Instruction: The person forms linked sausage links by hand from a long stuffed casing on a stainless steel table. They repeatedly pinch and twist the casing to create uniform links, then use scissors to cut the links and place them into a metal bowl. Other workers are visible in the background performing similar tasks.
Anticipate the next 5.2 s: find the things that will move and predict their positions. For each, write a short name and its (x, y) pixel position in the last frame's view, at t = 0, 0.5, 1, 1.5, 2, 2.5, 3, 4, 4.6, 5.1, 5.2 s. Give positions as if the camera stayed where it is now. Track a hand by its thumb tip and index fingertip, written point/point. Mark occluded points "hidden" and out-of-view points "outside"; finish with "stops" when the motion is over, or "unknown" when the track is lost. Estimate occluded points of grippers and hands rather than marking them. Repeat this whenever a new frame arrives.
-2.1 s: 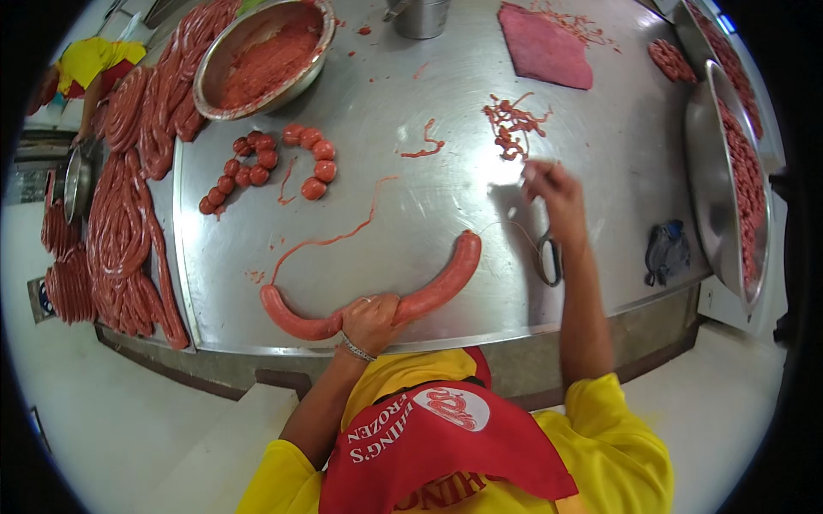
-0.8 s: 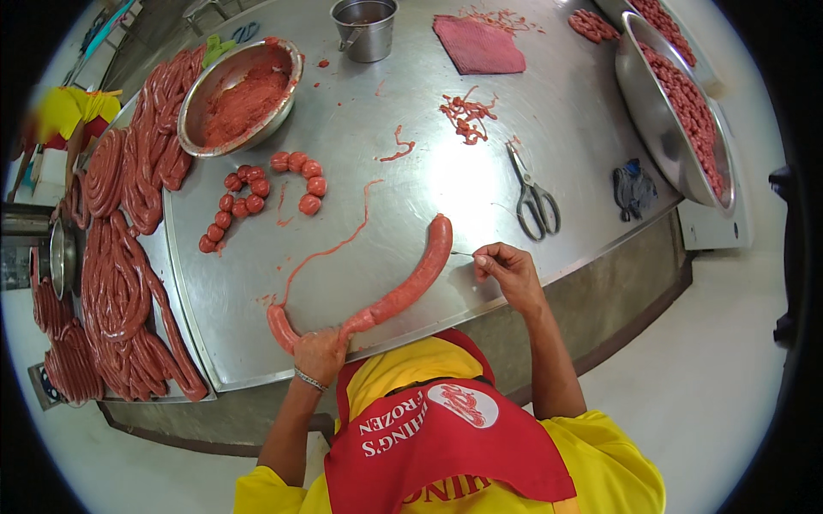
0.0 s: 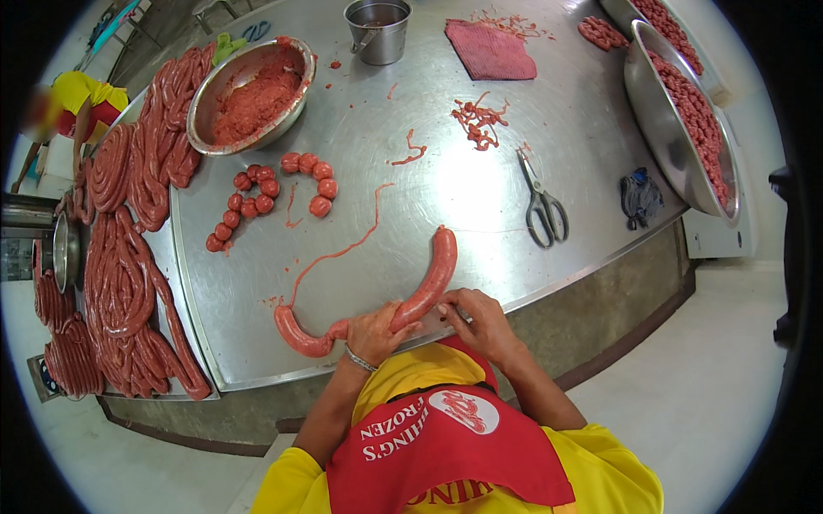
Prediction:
red stuffed sausage length: (378, 325) (379, 325) (379, 325) (377, 323) (376, 324) (370, 314) (371, 299) (392, 308) (404, 310) (386, 315) (391, 313)
thin white string: (460, 314) (460, 314) (460, 314) (458, 269) (455, 229) (528, 256) (590, 281) (590, 316) (547, 353) (485, 298) (466, 282)
left hand: (419, 329)/(399, 303) (418, 327)/(399, 305) (419, 326)/(397, 305) (417, 325)/(396, 302) (412, 323)/(393, 304) (398, 317)/(378, 314) (451, 290)/(438, 264) (446, 247)/(444, 269) (446, 245)/(455, 259) (426, 251)/(425, 263) (429, 253)/(425, 273)
right hand: (443, 309)/(445, 302) (437, 317)/(439, 309) (444, 310)/(447, 301) (480, 181)/(480, 184) (417, 193)/(417, 180) (443, 281)/(472, 272) (621, 281)/(615, 278) (633, 340)/(630, 338) (554, 355)/(548, 364) (426, 304)/(402, 262) (481, 308)/(474, 262)

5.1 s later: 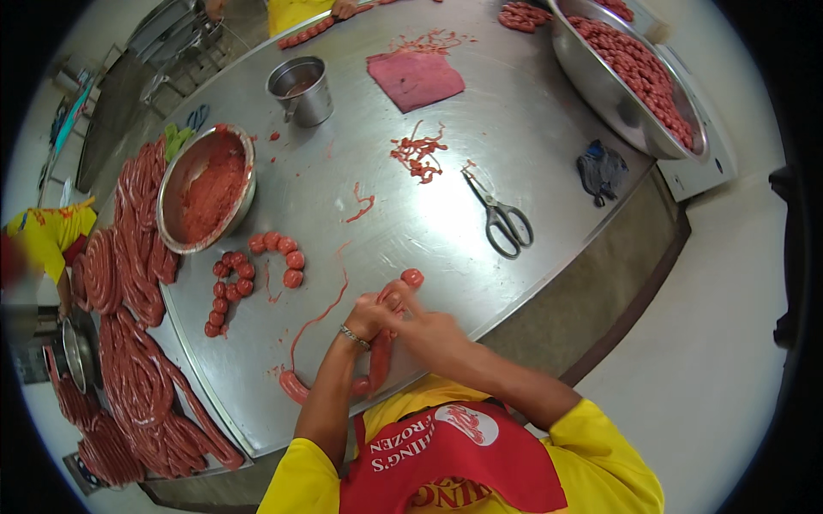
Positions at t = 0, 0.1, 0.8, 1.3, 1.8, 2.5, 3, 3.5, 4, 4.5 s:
red stuffed sausage length: (379, 360) (384, 357) (387, 353) (374, 360) (388, 356) (359, 355) (375, 353) (361, 338) (359, 351) (376, 333)
thin white string: (468, 321) (444, 312) (533, 363) (530, 351) (527, 334) hidden hidden hidden hidden (561, 300)
left hand: (400, 293)/(404, 303) (404, 293)/(406, 312) (389, 285)/(410, 300) (383, 309)/(388, 320) (403, 307)/(409, 321) (366, 326)/(376, 319) (382, 310)/(390, 329) (362, 304)/(382, 314) (366, 321)/(372, 329) (382, 318)/(391, 333)
right hand: (412, 342)/(380, 310) (465, 332)/(446, 292) (546, 359)/(545, 366) (380, 342)/(349, 322) (570, 335)/(561, 341) (530, 261)/(522, 239) (519, 339)/(508, 341) (550, 368)/(554, 375) (384, 314)/(362, 297) (557, 328)/(546, 326)

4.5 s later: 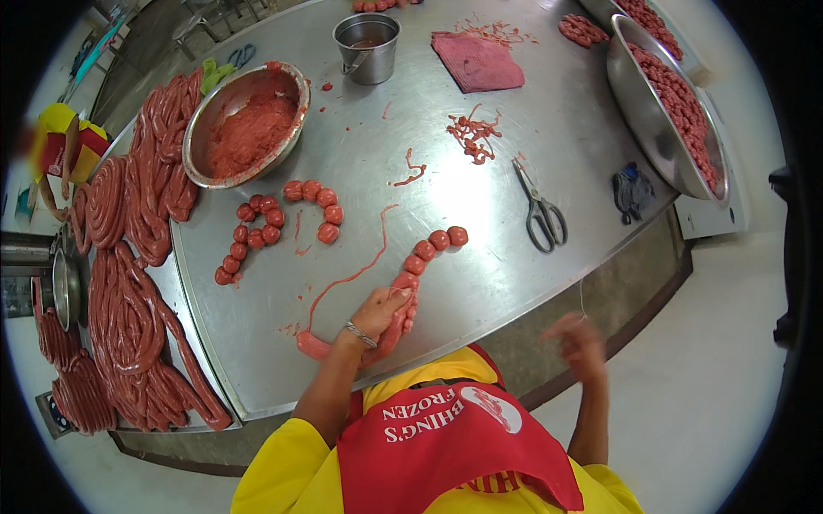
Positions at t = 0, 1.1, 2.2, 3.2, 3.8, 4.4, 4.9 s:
red stuffed sausage length: (401, 303) (386, 300) (377, 285) (397, 295) (407, 271) (394, 274) (395, 282)
thin white string: (581, 301) hidden hidden hidden hidden (554, 329) hidden
left hand: (411, 289)/(416, 306) (388, 295)/(396, 316) (374, 281)/(389, 289) (394, 297)/(405, 308) (415, 276)/(421, 286) (399, 293)/(404, 294) (402, 307)/(408, 305)
right hand: (573, 327)/(563, 323) (560, 318)/(551, 318) (393, 308)/(361, 279) (578, 278)/(575, 264) (448, 347)/(403, 331) (574, 337)/(567, 348) (468, 246)/(458, 223)

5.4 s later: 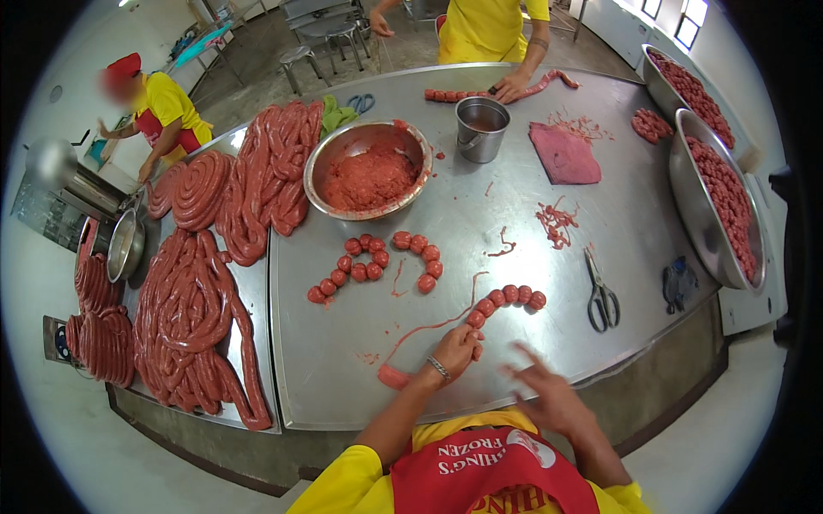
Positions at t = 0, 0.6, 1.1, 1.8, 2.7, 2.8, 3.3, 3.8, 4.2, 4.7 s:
thin white string: hidden (591, 407) hidden hidden (638, 397) (633, 393) (605, 371) (605, 417) (584, 416) (585, 405)
left hand: (476, 334)/(480, 342) (463, 325)/(464, 338) (458, 367)/(449, 347) (472, 336)/(472, 350) (458, 331)/(469, 339) (460, 357)/(456, 344) (452, 351)/(449, 357) (449, 345)/(458, 353) (435, 335)/(450, 340) (439, 347)/(449, 361)
right hand: (523, 398)/(505, 367) (606, 426)/(592, 436) (575, 348)/(581, 318) (493, 385)/(487, 354) (590, 426)/(583, 435) (601, 383)/(600, 377) (474, 394)/(453, 357) (559, 438)/(552, 442) (583, 414)/(578, 420) (529, 295)/(524, 281)

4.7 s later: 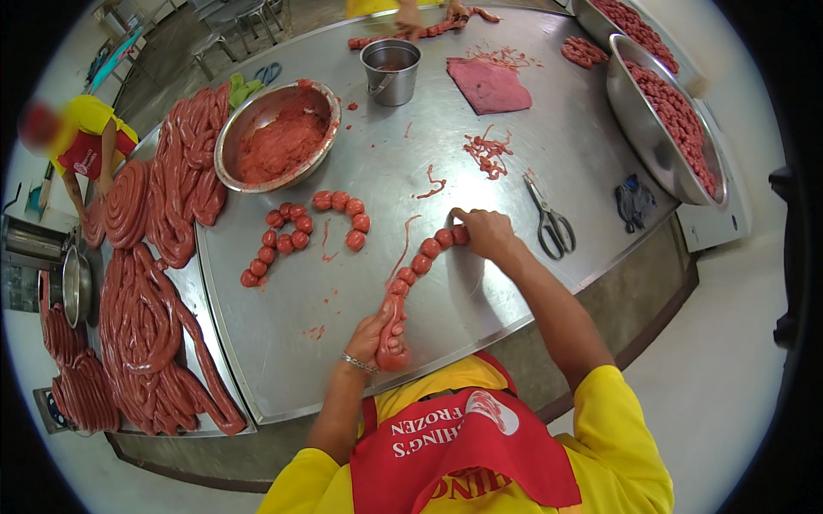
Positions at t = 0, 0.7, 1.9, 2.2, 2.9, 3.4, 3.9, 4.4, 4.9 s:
red stuffed sausage length: (422, 263) (441, 256) (447, 252) (443, 253) (436, 258) (442, 255) (442, 256) (448, 241) (448, 241)
thin white string: (557, 339) (551, 315) hidden hidden hidden hidden hidden (535, 335) (535, 335)
left hand: (385, 305)/(401, 317) (405, 302)/(410, 319) (392, 306)/(411, 306) (403, 306)/(416, 307) (412, 303)/(419, 309) (422, 294)/(428, 308) (416, 295)/(422, 306) (405, 300)/(413, 310) (403, 296)/(415, 311)
right hand: (473, 233)/(465, 220) (577, 332)/(567, 316) (508, 260)/(517, 227) (488, 224)/(483, 208) (411, 322)/(380, 301) (461, 328)/(451, 311) (611, 292)/(601, 292) (541, 340)/(546, 344) (539, 339)/(541, 343)

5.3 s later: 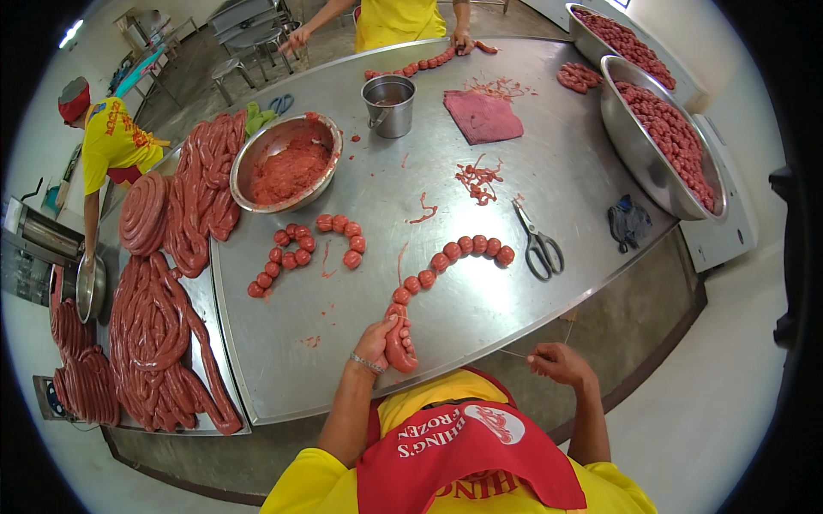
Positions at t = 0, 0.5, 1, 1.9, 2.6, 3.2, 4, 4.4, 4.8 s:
red stuffed sausage length: (438, 263) (436, 265) (438, 268) (424, 282) (427, 284) (409, 283) (414, 286) (411, 284) (425, 276)
thin white string: (525, 356) (581, 337) (588, 332) (602, 322) (598, 338) (577, 280) (578, 284) (579, 285) hidden
left hand: (395, 314)/(405, 325) (377, 320)/(392, 323) (381, 328)/(394, 333) (381, 326)/(387, 338) (380, 353)/(392, 331) (362, 328)/(388, 339) (265, 378)/(250, 379) (358, 355)/(340, 348) (381, 351)/(360, 347)
right hand: (531, 357)/(533, 365) (543, 367)/(546, 375) (519, 299)/(520, 271) (571, 335)/(560, 339) (557, 333)/(556, 328) (472, 250)/(470, 239) (487, 254)/(485, 229) stops

